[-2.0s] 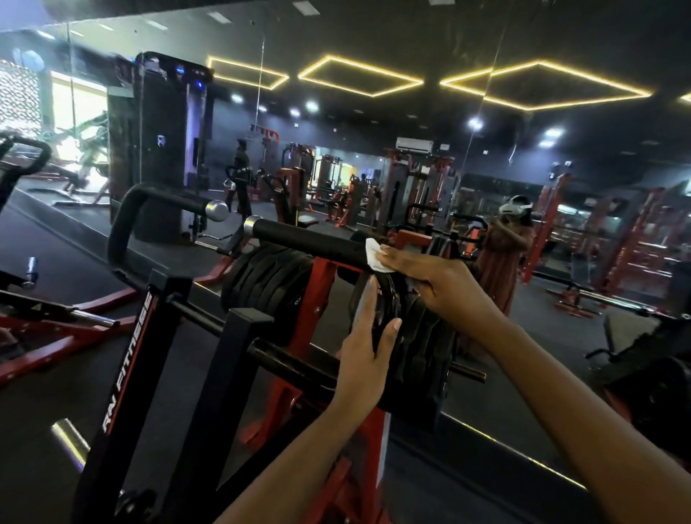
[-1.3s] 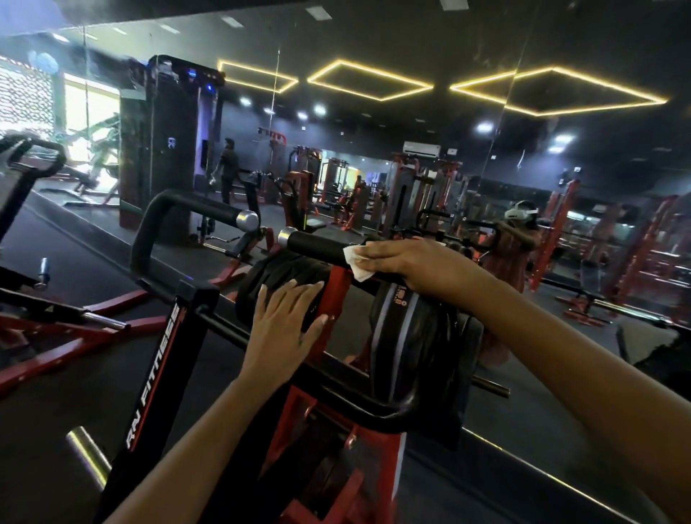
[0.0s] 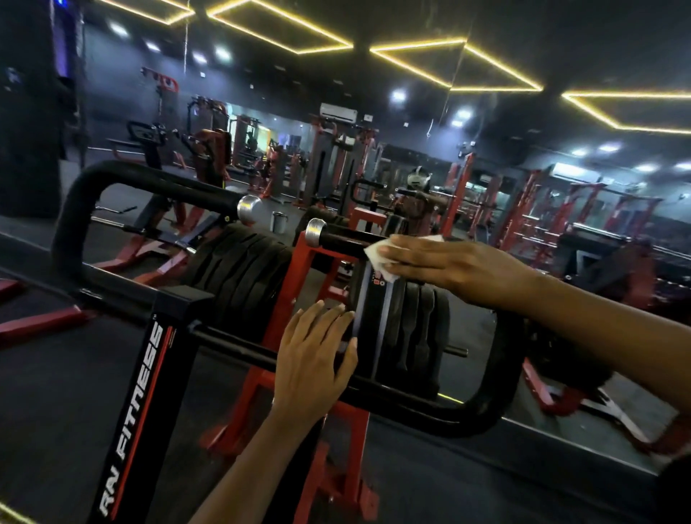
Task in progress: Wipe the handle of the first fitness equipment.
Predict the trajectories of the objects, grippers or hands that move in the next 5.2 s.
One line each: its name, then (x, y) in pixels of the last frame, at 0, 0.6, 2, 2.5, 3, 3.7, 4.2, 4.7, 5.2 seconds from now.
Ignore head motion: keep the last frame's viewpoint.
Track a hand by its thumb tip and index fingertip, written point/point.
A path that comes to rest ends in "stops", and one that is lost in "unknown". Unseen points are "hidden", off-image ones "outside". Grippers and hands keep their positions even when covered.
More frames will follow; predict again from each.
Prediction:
white cleaning wipe: (381, 258) (405, 237) hidden hidden (423, 270) (510, 285) (501, 308) (513, 384) (504, 388)
left hand: (352, 337)/(347, 313) (349, 338)/(347, 315) (347, 340)/(346, 324) (346, 338)/(344, 325) (345, 338)/(345, 326) (434, 291)/(440, 249) (447, 286)/(458, 247) (481, 301)/(501, 263) (473, 295)/(499, 264)
right hand: (429, 267)/(385, 258) (423, 243)/(398, 245) unknown

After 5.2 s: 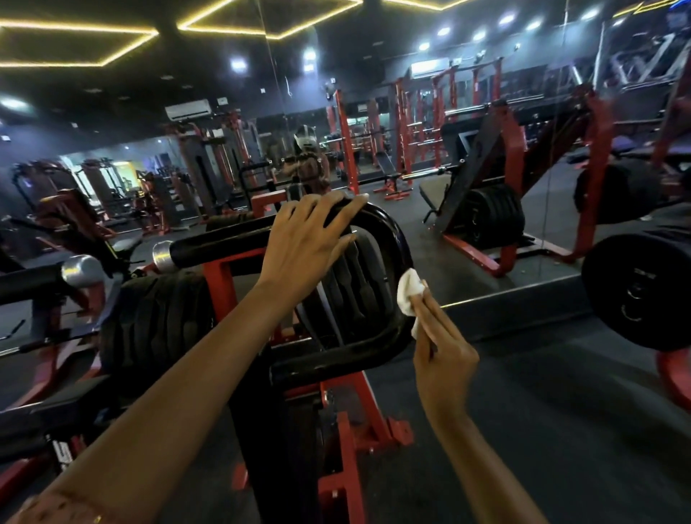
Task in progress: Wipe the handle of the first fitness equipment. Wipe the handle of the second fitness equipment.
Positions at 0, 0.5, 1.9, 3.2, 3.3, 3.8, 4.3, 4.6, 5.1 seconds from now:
white cleaning wipe: (409, 293) (388, 291) (321, 358) outside hidden hidden hidden hidden hidden
left hand: (347, 230)/(352, 191) (351, 255)/(348, 207) (312, 388)/(293, 351) unknown
right hand: (411, 328)/(423, 295) (416, 318)/(395, 294) (329, 380)/(315, 351) outside unknown

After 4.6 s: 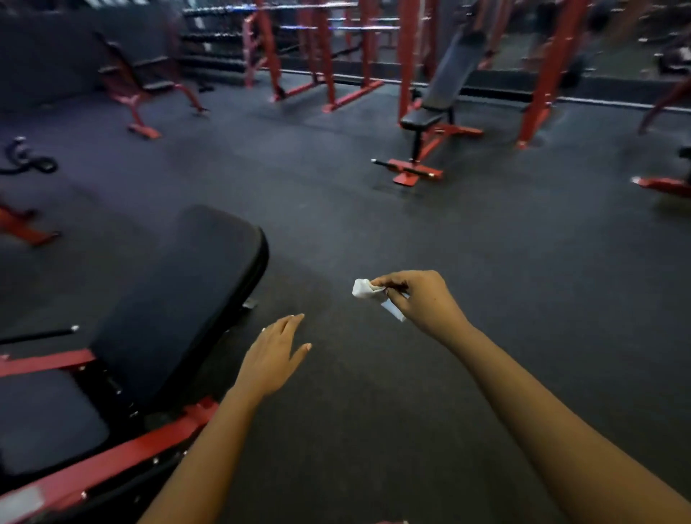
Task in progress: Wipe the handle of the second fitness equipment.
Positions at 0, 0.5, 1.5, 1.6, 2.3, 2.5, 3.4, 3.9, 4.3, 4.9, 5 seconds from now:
white cleaning wipe: (373, 294) (304, 228) (114, 308) (105, 332) (100, 441) (93, 462) (63, 509) (114, 487) (156, 463) (162, 460) (149, 470)
left hand: (309, 340)/(299, 308) (268, 284)/(248, 270) (119, 373)/(76, 393) (109, 398)/(69, 423) (71, 504)/outside (75, 510)/outside (75, 516)/outside (102, 496)/(98, 505) (110, 492)/(107, 512) (130, 481)/(128, 493) (131, 481)/(130, 498)
right hand: (393, 291)/(375, 284) (315, 220)/(302, 220) (118, 298)/(104, 305) (110, 322)/(97, 328) (100, 436)/(94, 441) (94, 456)/(84, 464) (89, 494)/(64, 503) (132, 474)/(110, 486) (172, 450)/(154, 462) (176, 451)/(160, 461) (167, 457)/(150, 468)

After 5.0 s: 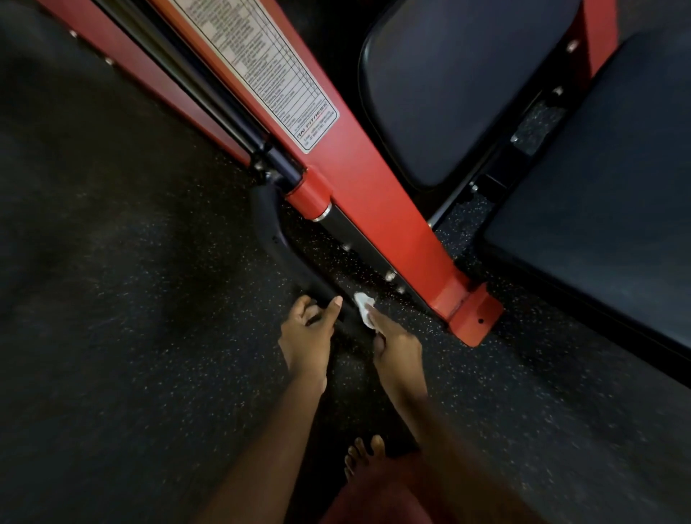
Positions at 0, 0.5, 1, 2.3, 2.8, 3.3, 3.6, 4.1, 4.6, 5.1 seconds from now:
white cleaning wipe: (364, 307) (390, 336) (394, 356) (300, 296) (258, 256) (246, 226) (259, 253) (266, 218) (322, 249) (362, 297)
left hand: (340, 299)/(320, 294) (349, 309)/(318, 298) (349, 310)/(315, 299) (312, 313)/(305, 303) (326, 300)/(314, 290) (300, 262)/(273, 253) (297, 266)/(278, 252) (283, 264)/(276, 249) (303, 271)/(282, 263) (326, 286)/(297, 278)
right hand: (385, 338)/(368, 306) (406, 354)/(401, 332) (397, 367)/(393, 348) (324, 285)/(307, 285) (288, 243)/(255, 250) (276, 215)/(246, 217) (299, 262)/(270, 264) (298, 265)/(276, 234) (351, 316)/(326, 257) (371, 343)/(367, 298)

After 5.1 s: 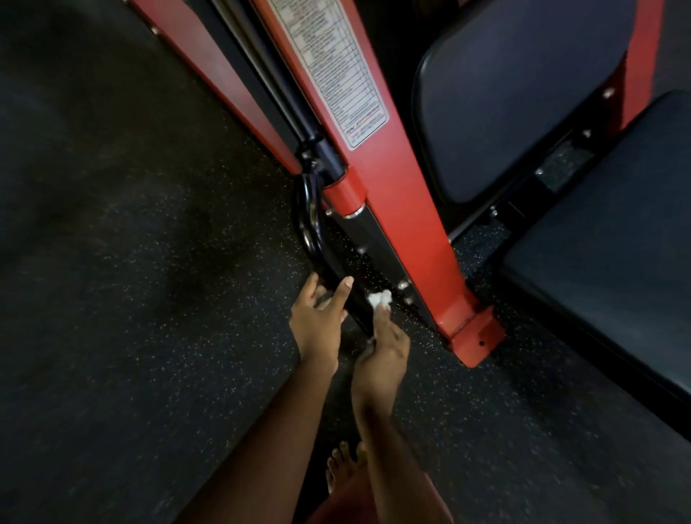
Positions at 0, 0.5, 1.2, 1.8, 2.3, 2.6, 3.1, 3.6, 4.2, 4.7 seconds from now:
white cleaning wipe: (379, 299) (403, 335) (399, 317) outside hidden hidden hidden hidden hidden hidden
left hand: (349, 283)/(318, 272) (348, 284)/(314, 271) (343, 295)/(324, 281) outside unknown
right hand: (382, 346)/(384, 302) (405, 377)/(407, 331) (409, 354)/(407, 317) outside unknown

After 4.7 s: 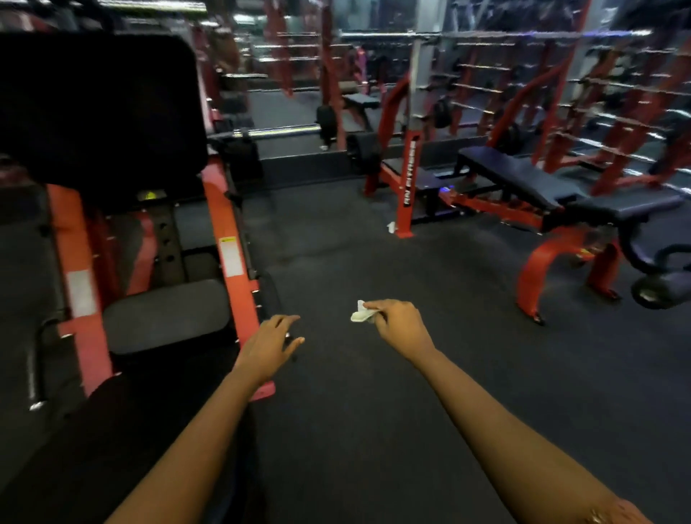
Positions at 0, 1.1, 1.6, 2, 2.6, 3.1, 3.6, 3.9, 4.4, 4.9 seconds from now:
white cleaning wipe: (363, 313) (288, 265) (274, 272) (274, 279) (272, 279) (279, 297) (281, 306) (285, 320) (286, 321) (278, 326)
left hand: (303, 338)/(298, 315) (267, 270)/(260, 276) (276, 281)/(263, 277) (274, 287)/(262, 278) (273, 289)/(264, 280) (276, 294)/(272, 294) (276, 296)/(271, 296) (278, 300)/(271, 299) (277, 302)/(271, 301) (272, 325)/(272, 326)
right hand: (378, 313)/(363, 303) (294, 263)/(288, 262) (279, 272)/(273, 268) (277, 280)/(272, 275) (277, 282)/(272, 276) (283, 300)/(279, 295) (285, 308)/(281, 307) (287, 325)/(285, 321) (288, 323)/(285, 319) (285, 324)/(282, 328)

